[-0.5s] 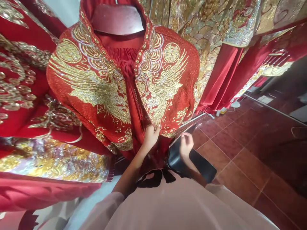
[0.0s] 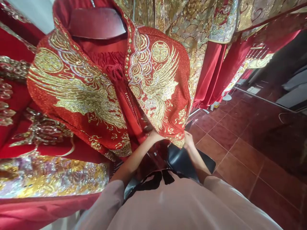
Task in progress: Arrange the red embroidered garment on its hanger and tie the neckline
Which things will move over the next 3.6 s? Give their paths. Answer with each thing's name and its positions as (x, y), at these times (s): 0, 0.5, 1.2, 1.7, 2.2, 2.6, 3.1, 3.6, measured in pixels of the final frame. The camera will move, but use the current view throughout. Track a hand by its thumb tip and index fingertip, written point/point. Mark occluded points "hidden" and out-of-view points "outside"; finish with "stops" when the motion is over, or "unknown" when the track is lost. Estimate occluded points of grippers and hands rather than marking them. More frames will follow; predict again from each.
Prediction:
red jacket with gold phoenix embroidery: (118, 96) (116, 97) (129, 97) (127, 96) (131, 92) (131, 94) stops
right hand: (182, 130)/(184, 136) (167, 147)/(167, 147) (165, 114)/(168, 106) (147, 129)/(144, 127) (157, 138)/(160, 134) (158, 135)/(157, 134) (151, 150)/(153, 144) (149, 148)/(151, 142)

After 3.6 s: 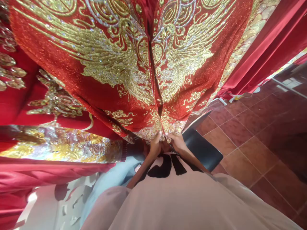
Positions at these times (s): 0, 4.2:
red jacket with gold phoenix embroidery: (149, 70) (153, 83)
left hand: (161, 131)/(160, 127) (158, 150)/(154, 152)
right hand: (166, 133)/(167, 128) (161, 118)/(166, 122)

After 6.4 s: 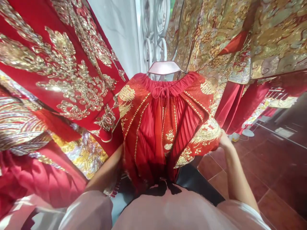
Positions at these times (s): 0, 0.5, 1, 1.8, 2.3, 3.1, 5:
red jacket with gold phoenix embroidery: (201, 139) (200, 153) (198, 167) stops
red pleated drawstring garment: hidden hidden (158, 124) (162, 125) (160, 129) (159, 127) (165, 144)

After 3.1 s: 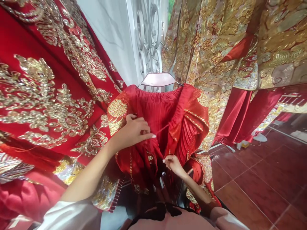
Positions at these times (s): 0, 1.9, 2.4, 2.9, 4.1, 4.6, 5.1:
red pleated drawstring garment: (159, 137) (167, 162) (164, 161) (159, 154) (159, 139) (152, 138) (155, 142)
left hand: (155, 136)/(144, 138) (120, 123)/(118, 123) (120, 120)/(116, 123) (103, 83)/(101, 88) (193, 85)/(186, 87) (186, 87)/(182, 87) (126, 95)/(128, 98)
right hand: (164, 159)/(167, 164) (234, 86)/(214, 100) (219, 90)/(218, 94) (212, 93)/(211, 97) (211, 93)/(213, 90) (178, 115)/(174, 112) (186, 94)/(183, 91)

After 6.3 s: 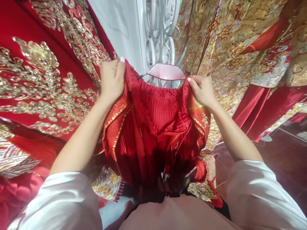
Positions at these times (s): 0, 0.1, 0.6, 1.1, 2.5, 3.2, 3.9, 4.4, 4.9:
red pleated drawstring garment: (156, 131) (155, 132) (159, 133) (163, 134) (162, 130) (161, 128) stops
left hand: (126, 52)/(118, 77) (123, 50)/(127, 74) (142, 72)/(145, 81) (135, 88)/(130, 88) (151, 157)/(154, 151) (162, 160)/(164, 163) (159, 160)/(163, 159) (159, 161)/(160, 160) (160, 145)/(166, 145)
right hand: (187, 78)/(189, 89) (188, 78)/(186, 88) (188, 81)/(185, 86) (202, 89)/(205, 93) (166, 157)/(167, 165) (165, 157)/(165, 161) (164, 131)/(162, 139) (164, 123)/(162, 111) (167, 142)/(163, 143)

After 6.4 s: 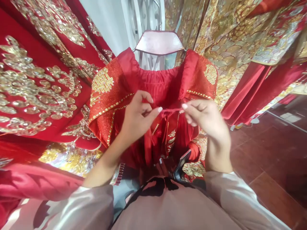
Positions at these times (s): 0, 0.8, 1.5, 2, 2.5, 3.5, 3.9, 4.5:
red pleated drawstring garment: (156, 118) (158, 122) (157, 121) (157, 123) (157, 122) (157, 118) (158, 120) (158, 112)
left hand: (160, 111)/(153, 108) (124, 99)/(124, 105) (166, 94)/(158, 100) (159, 96)/(157, 101) (143, 85)/(142, 87) (135, 65)/(138, 62) (123, 60)/(121, 53) (122, 45)/(117, 54)
right hand: (180, 105)/(183, 115) (189, 66)/(187, 72) (167, 94)/(160, 90) (160, 92)/(155, 93) (175, 81)/(178, 85) (214, 71)/(211, 62) (218, 68)/(211, 82) (205, 54)/(203, 52)

